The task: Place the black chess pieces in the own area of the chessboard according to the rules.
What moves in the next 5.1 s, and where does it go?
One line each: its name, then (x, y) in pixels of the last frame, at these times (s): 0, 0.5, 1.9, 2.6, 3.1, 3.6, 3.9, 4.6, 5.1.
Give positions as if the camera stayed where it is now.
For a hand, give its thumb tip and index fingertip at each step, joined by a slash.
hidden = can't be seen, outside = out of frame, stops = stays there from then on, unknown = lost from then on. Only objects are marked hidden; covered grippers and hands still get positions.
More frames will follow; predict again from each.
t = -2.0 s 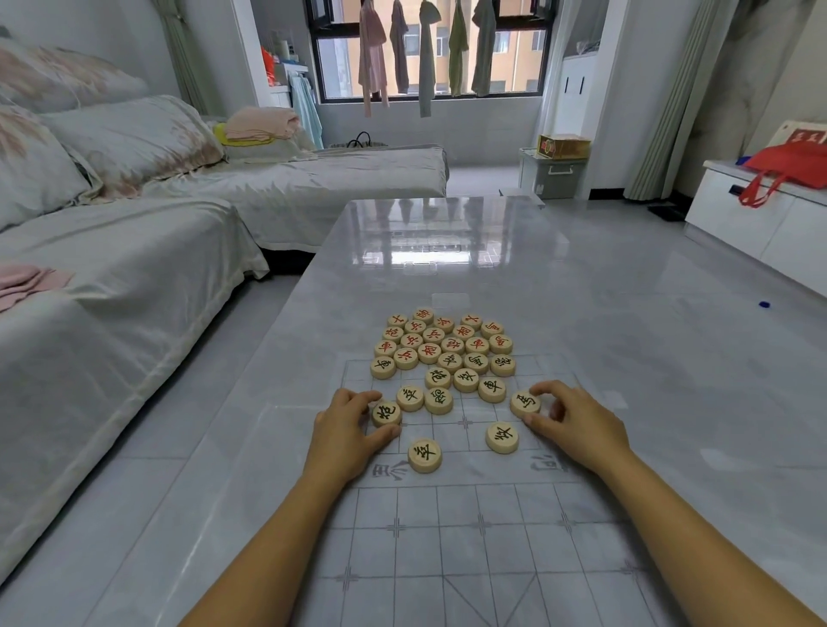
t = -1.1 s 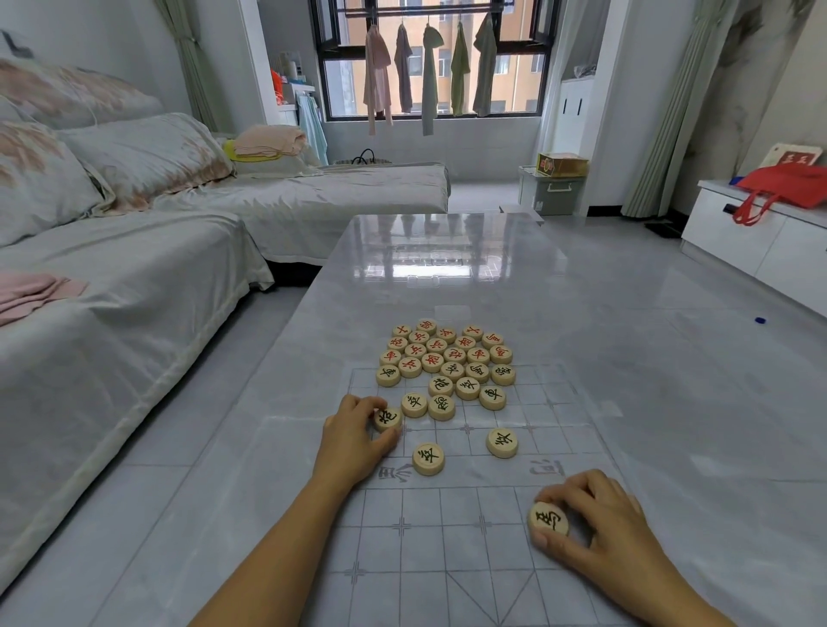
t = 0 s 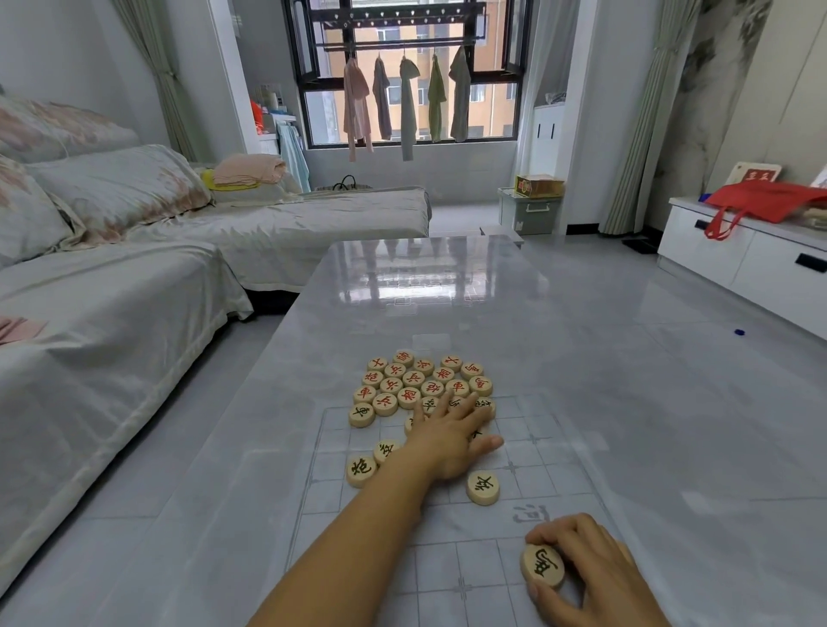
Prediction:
black horse chess piece: (543, 564) (543, 564) (545, 551) outside outside outside outside outside outside
black horse chess piece: (453, 438) (451, 474) (353, 579) outside outside outside outside outside outside
black elephant chess piece: (485, 406) (486, 485) (488, 510) stops
black soldier chess piece: (430, 405) (420, 471) (394, 475) stops
black soldier chess piece: (482, 486) (496, 531) stops
left hand: (495, 435)/(489, 404) (495, 534)/(492, 475) (365, 613)/(369, 556) outside outside outside outside outside (322, 550)/(333, 511)
right hand: (516, 578)/(517, 539) (524, 583)/(522, 545) (538, 573)/(540, 530) outside outside outside outside outside (574, 578)/(554, 539)

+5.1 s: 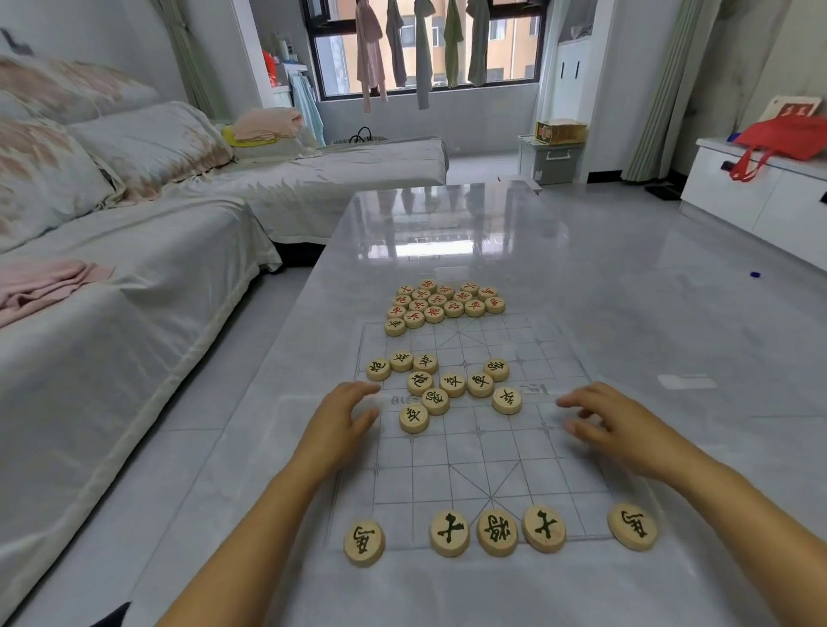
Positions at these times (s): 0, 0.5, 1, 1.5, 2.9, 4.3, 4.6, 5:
black elephant chess piece: (435, 399) (435, 399) (440, 395) (407, 501) (407, 529) stops
black elephant chess piece: (496, 368) (496, 368) (496, 368) (566, 440) (571, 492) (585, 525) stops
left hand: (375, 403)/(380, 381) (384, 368)/(383, 346) (448, 389)/(442, 369) (411, 505)/(421, 466) (415, 540)/(418, 492) (413, 543)/(411, 491) (412, 545)/(412, 491) (377, 549)/(374, 481)
right hand: (561, 417)/(548, 397) (502, 364)/(482, 348) (524, 377)/(512, 345) (553, 441)/(554, 423) (560, 491)/(538, 455) (563, 542)/(559, 485) (627, 551)/(616, 472) (622, 550)/(614, 502)

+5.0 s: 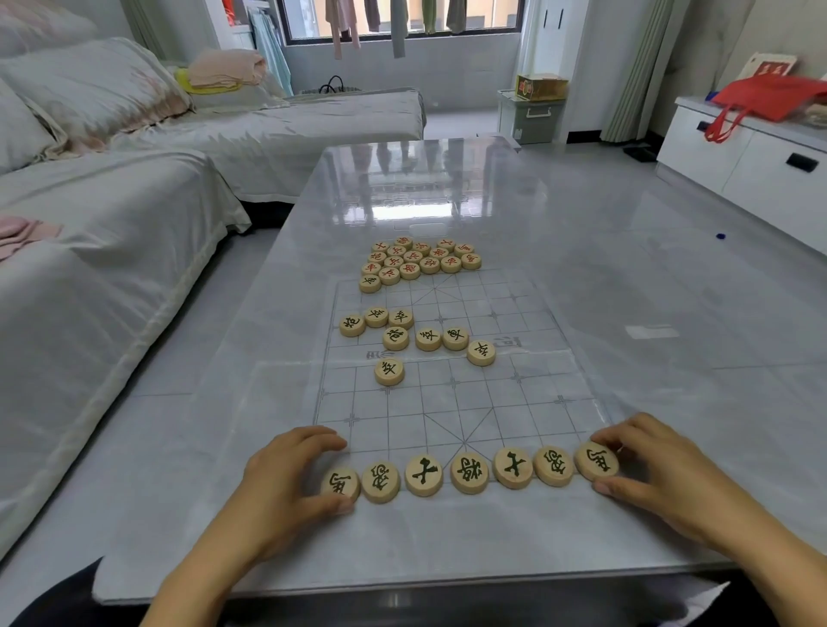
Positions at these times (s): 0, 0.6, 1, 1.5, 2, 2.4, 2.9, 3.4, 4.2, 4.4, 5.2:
black horse chess piece: (597, 460) (595, 460) (573, 432) stops
black chariot chess piece: (455, 337) (455, 337) (455, 337) (454, 336) (530, 347) (541, 363) stops
black cannon chess piece: (351, 324) (351, 324) (351, 324) (351, 324) (351, 324) (353, 325) (353, 344) (353, 364) (353, 364) (354, 363) (353, 374)
black soldier chess piece: (376, 317) (376, 317) (376, 317) (376, 317) (376, 317) (376, 317) (376, 317) (376, 314) (347, 332) stops
left hand: (354, 494)/(350, 431) (345, 501)/(341, 441) (337, 376)/(337, 359) (357, 337)/(340, 316) (344, 341)/(333, 321) (358, 325)/(347, 305) (366, 345)/(353, 326) (379, 319)/(377, 300) (337, 355)/(334, 339) (353, 367)/(356, 339) (397, 317)/(409, 303)
right hand: (586, 484)/(581, 441) (588, 479)/(585, 440) (532, 374)/(530, 357) (442, 333)/(454, 310) (523, 358)/(514, 344) (533, 384)/(528, 350) (535, 383)/(520, 357) (533, 383)/(531, 349) (532, 384)/(529, 353) stops

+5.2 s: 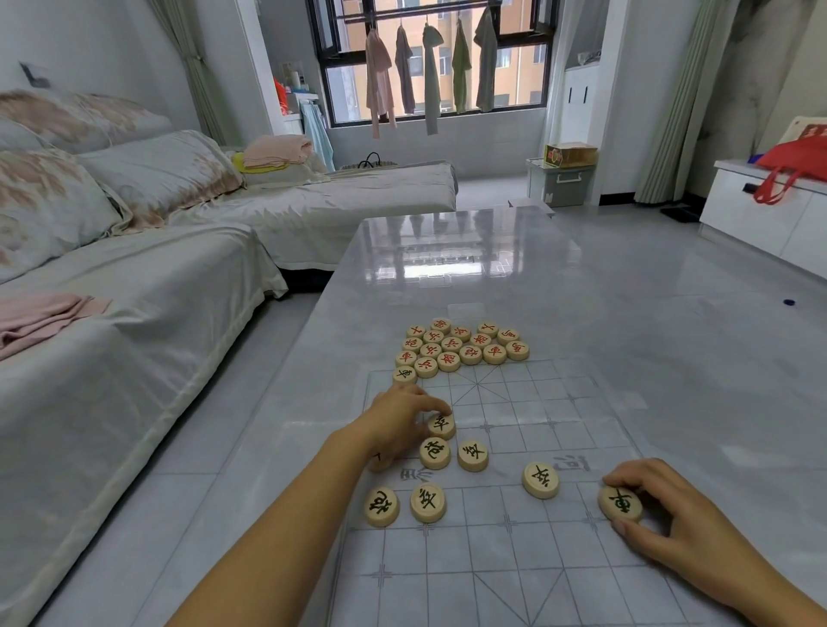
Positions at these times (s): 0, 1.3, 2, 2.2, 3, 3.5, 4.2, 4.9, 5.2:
black chariot chess piece: (620, 503) (619, 506) (619, 500) (619, 501) (742, 609) outside outside outside outside
black chariot chess piece: (403, 375) (403, 375) (382, 392) (319, 463) outside outside outside stops
black soldier chess piece: (441, 424) (417, 433) stops
left hand: (435, 424)/(448, 405) (394, 467)/(393, 446) (379, 387)/(382, 373) (325, 468)/(323, 452) outside/(293, 626) outside/(313, 618) outside outside outside
right hand: (613, 525)/(603, 492) (606, 531)/(596, 487) (607, 524)/(597, 491) (612, 522)/(598, 493) outside/(716, 584) outside outside outside outside

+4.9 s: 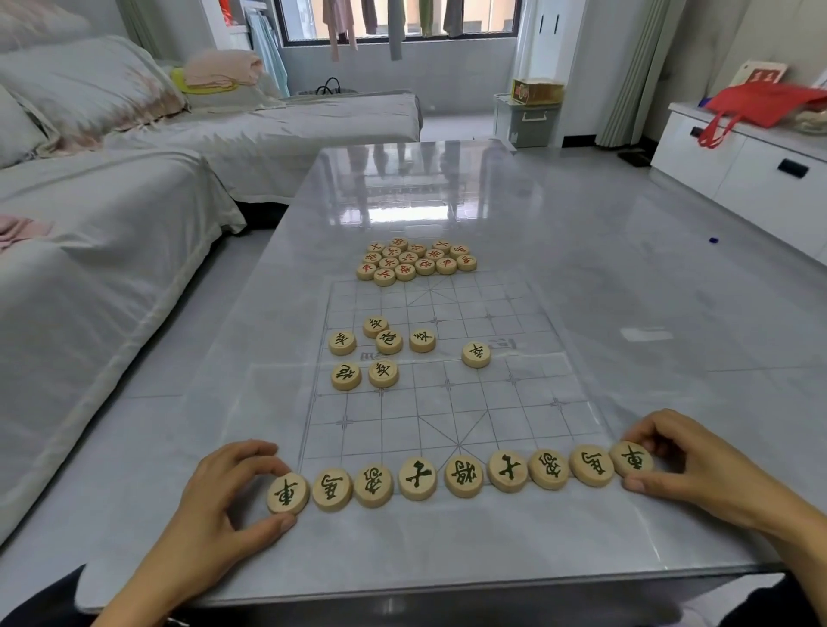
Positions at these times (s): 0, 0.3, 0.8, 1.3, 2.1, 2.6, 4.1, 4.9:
black cannon chess piece: (345, 375) (345, 375) (345, 375) (345, 375) (344, 378) (346, 382) (343, 414) (345, 417)
black cannon chess piece: (389, 341) (389, 341) (389, 341) (389, 341) (389, 341) (406, 325) (560, 399) (560, 400)
left hand: (294, 526)/(296, 481) (296, 527)/(293, 470) (297, 538)/(294, 459) (330, 390)/(334, 358) (354, 393)/(345, 364) (352, 398)/(351, 362) (343, 429)/(346, 396) (346, 433)/(348, 397)
right hand: (621, 486)/(621, 450) (626, 492)/(618, 448) (630, 442)/(620, 430) (469, 381)/(459, 366) (410, 344)/(412, 315) (393, 326)/(401, 307) (554, 419)/(546, 389) (550, 420)/(555, 392)

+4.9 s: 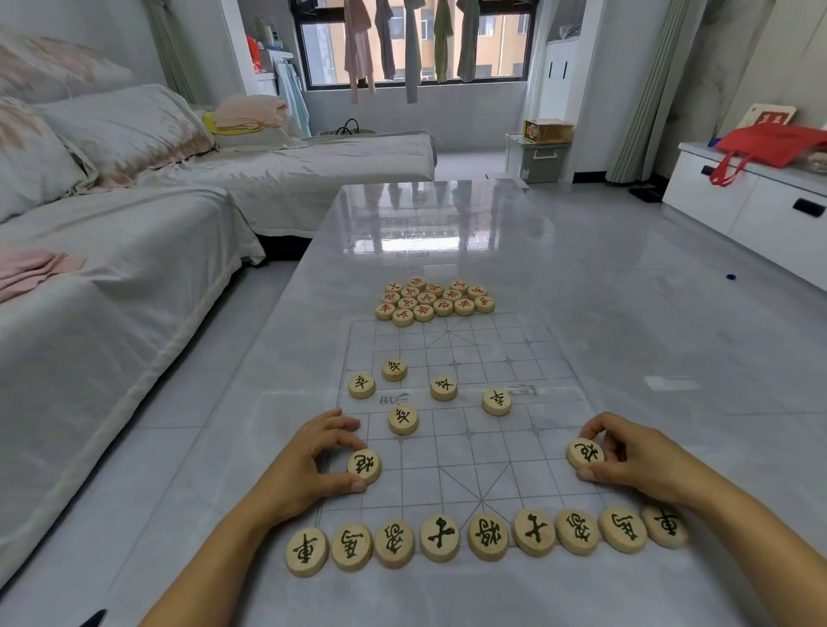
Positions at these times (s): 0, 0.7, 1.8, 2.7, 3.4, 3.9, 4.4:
black soldier chess piece: (360, 384) (360, 384) (360, 384) (336, 437) stops
left hand: (365, 483)/(367, 445) (366, 485)/(369, 442) (350, 393)/(346, 368) (343, 453)/(339, 414) (345, 446)/(332, 414) (345, 444)/(328, 419) (336, 447)/(328, 418)
right hand: (575, 474)/(580, 445) (578, 479)/(580, 446) (406, 418)/(415, 384) (391, 433)/(414, 406) (400, 443)/(398, 412) stops

